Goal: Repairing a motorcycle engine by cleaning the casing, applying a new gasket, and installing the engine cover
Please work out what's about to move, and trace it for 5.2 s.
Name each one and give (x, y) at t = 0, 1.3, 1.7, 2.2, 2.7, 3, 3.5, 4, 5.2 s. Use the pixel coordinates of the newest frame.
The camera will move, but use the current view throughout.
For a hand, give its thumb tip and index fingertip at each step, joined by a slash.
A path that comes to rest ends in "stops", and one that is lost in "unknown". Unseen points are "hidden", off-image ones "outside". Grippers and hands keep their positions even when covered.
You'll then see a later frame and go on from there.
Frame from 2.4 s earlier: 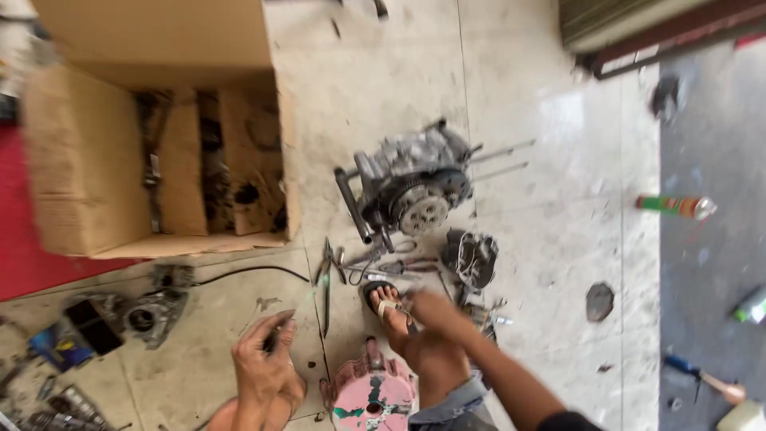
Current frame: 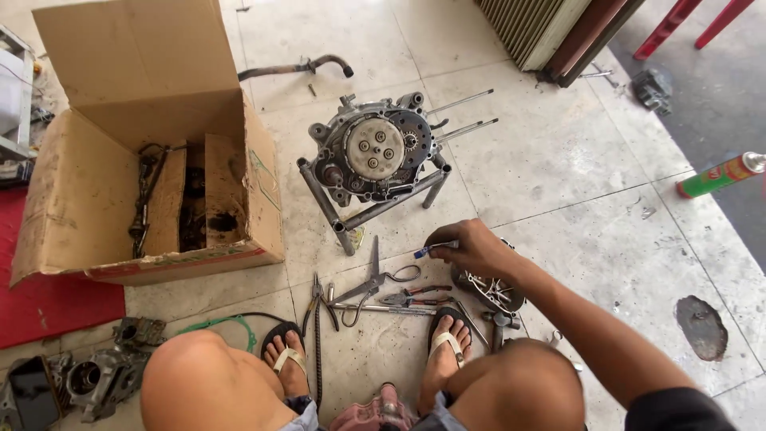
small sealant tube: (440, 247) (397, 247) (394, 239) (452, 214) (439, 203) (431, 209) (447, 209) (437, 193) (429, 198)
small blue tube cap: (419, 254) (381, 249) (369, 240) hidden hidden hidden hidden (375, 255) (375, 255)
left hand: outside/(323, 388) (375, 230)/(361, 256) (363, 223)/(362, 253) (340, 286)/(326, 286) (344, 284)/(332, 286) (353, 285)/(342, 284) (360, 296)/(353, 286) (353, 297)/(346, 284) unknown
right hand: (430, 256)/(426, 250) (384, 252)/(379, 247) (385, 241)/(379, 236) (444, 215)/(443, 204) (443, 207)/(440, 201) (429, 211)/(430, 206) (435, 206)/(442, 201) (432, 193)/(429, 189) (432, 202)/(427, 197)

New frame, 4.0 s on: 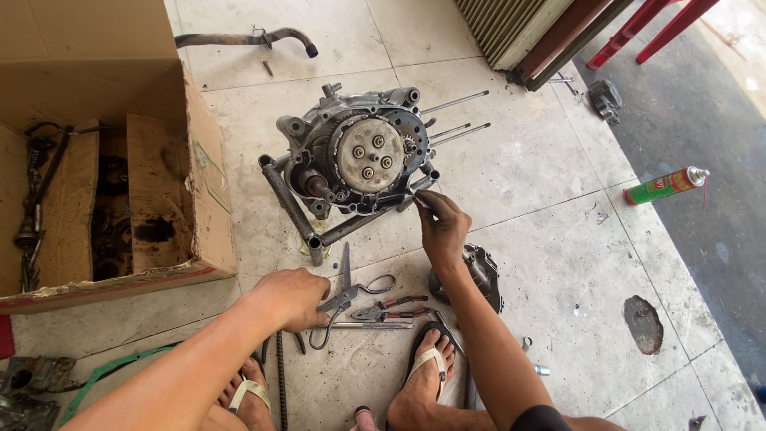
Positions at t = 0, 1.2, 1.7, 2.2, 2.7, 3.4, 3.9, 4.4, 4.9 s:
small sealant tube: (423, 201) (412, 205) (412, 211) (414, 208) (406, 211) (394, 217) (400, 211) (407, 209) (393, 217)
right hand: (417, 200)/(414, 196) (414, 209)/(410, 203) (406, 208)/(401, 203) (409, 207)/(405, 201) (402, 209)/(399, 204) (390, 216)/(386, 211) (395, 211)/(391, 207) (399, 208)/(396, 205) (389, 215)/(385, 213)

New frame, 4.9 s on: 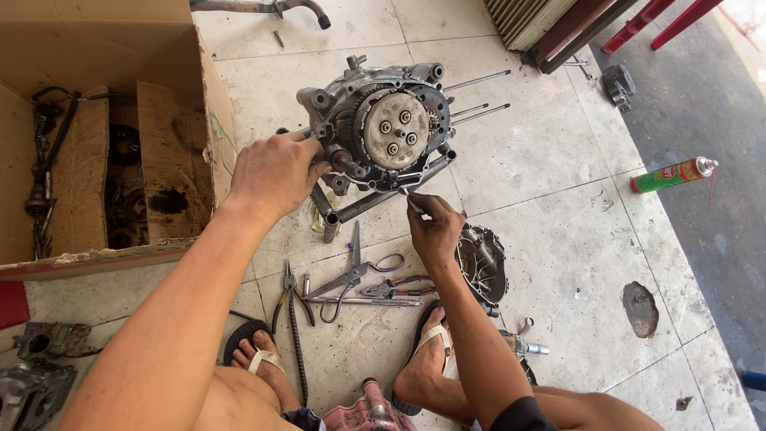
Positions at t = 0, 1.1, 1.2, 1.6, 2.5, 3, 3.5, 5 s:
small sealant tube: (415, 204) (395, 214) (390, 211) (381, 205) (380, 200) (383, 197) (379, 193) (366, 188)
right hand: (411, 201)/(408, 199) (391, 211)/(386, 209) (386, 209)/(380, 207) (375, 201)/(369, 198) (377, 193)/(372, 193) (382, 194)/(377, 199) (380, 189)/(372, 194) (365, 184)/(361, 191)

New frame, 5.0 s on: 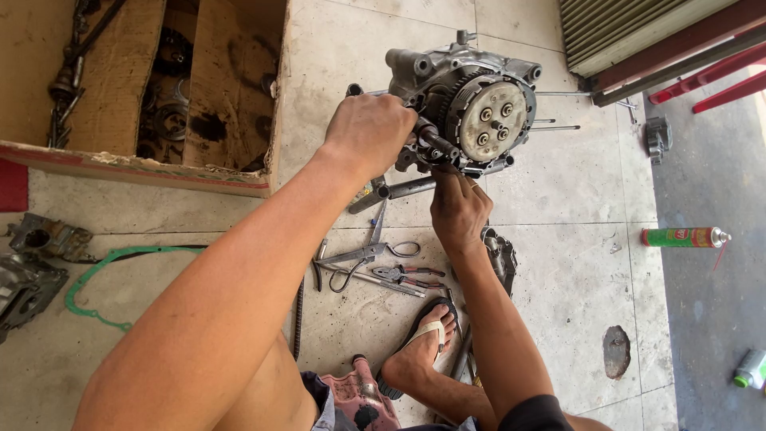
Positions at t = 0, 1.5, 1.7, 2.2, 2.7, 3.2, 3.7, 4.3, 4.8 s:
small sealant tube: (440, 177) (457, 194) (451, 185) (439, 185) (436, 179) (436, 182) (431, 176) (412, 164) (410, 159)
left hand: (397, 131)/(395, 130) (410, 145)/(403, 136) (401, 137)/(397, 129) (394, 124)/(387, 117) (392, 127)/(388, 119) (390, 132)/(387, 121) (386, 131)/(386, 120) (373, 127)/(380, 118) (369, 122)/(376, 113)
right hand: (442, 173)/(434, 179) (449, 188)/(453, 184) (446, 176)/(447, 173) (433, 184)/(430, 179) (431, 184)/(426, 180) (434, 179)/(430, 176) (431, 179)/(426, 177) (411, 172)/(406, 167) (412, 169)/(407, 163)

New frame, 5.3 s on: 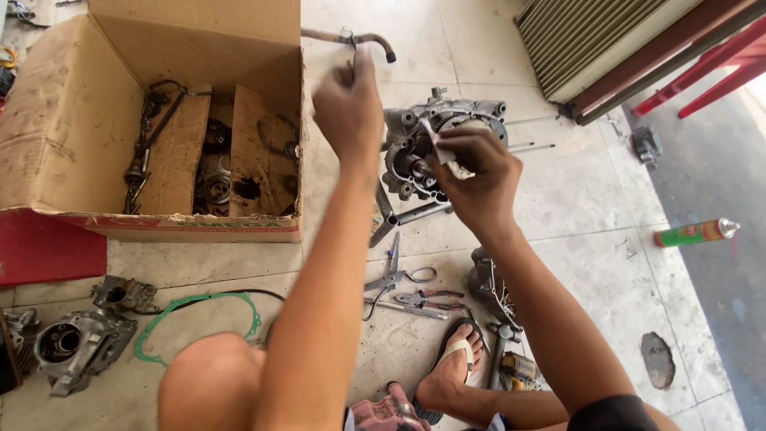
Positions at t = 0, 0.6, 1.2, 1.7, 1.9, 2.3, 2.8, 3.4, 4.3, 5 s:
small sealant tube: (437, 142) (419, 191) (409, 185) (410, 168) (404, 171) (395, 170) (391, 162) (397, 157) (427, 146) (429, 147)
left hand: (366, 63)/(375, 90) (408, 187)/(410, 194) (410, 182)/(414, 183) (398, 171)/(416, 182) (360, 201)/(379, 197) (355, 202)/(372, 200) (356, 202)/(373, 200) (357, 203)/(373, 200) (364, 196)/(377, 196) (364, 197)/(378, 196)
right hand: (434, 160)/(439, 146) (424, 201)/(415, 199) (413, 205)/(409, 188) (421, 182)/(411, 176) (411, 171)/(400, 170) (402, 171)/(396, 172) (396, 160)/(393, 161) (403, 160)/(401, 156) (425, 148)/(425, 145) (426, 150)/(427, 147)

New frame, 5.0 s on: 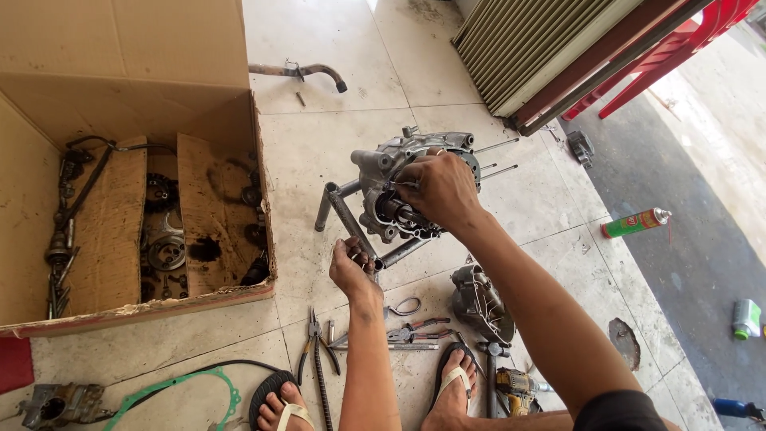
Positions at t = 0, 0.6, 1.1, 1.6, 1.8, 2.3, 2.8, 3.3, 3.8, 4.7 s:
small sealant tube: (407, 184) (397, 188) (405, 172) (423, 148) (418, 155) (406, 167) (412, 160) (435, 133) (422, 149) (424, 147)
right hand: (404, 188)/(404, 184) (390, 187)/(398, 187) (398, 174)/(408, 173) (425, 151)/(422, 150) (421, 162)/(419, 160) (409, 173)/(409, 166) (413, 168)/(414, 163) (432, 135)/(428, 135) (419, 151)/(420, 151) (413, 149)/(416, 149)

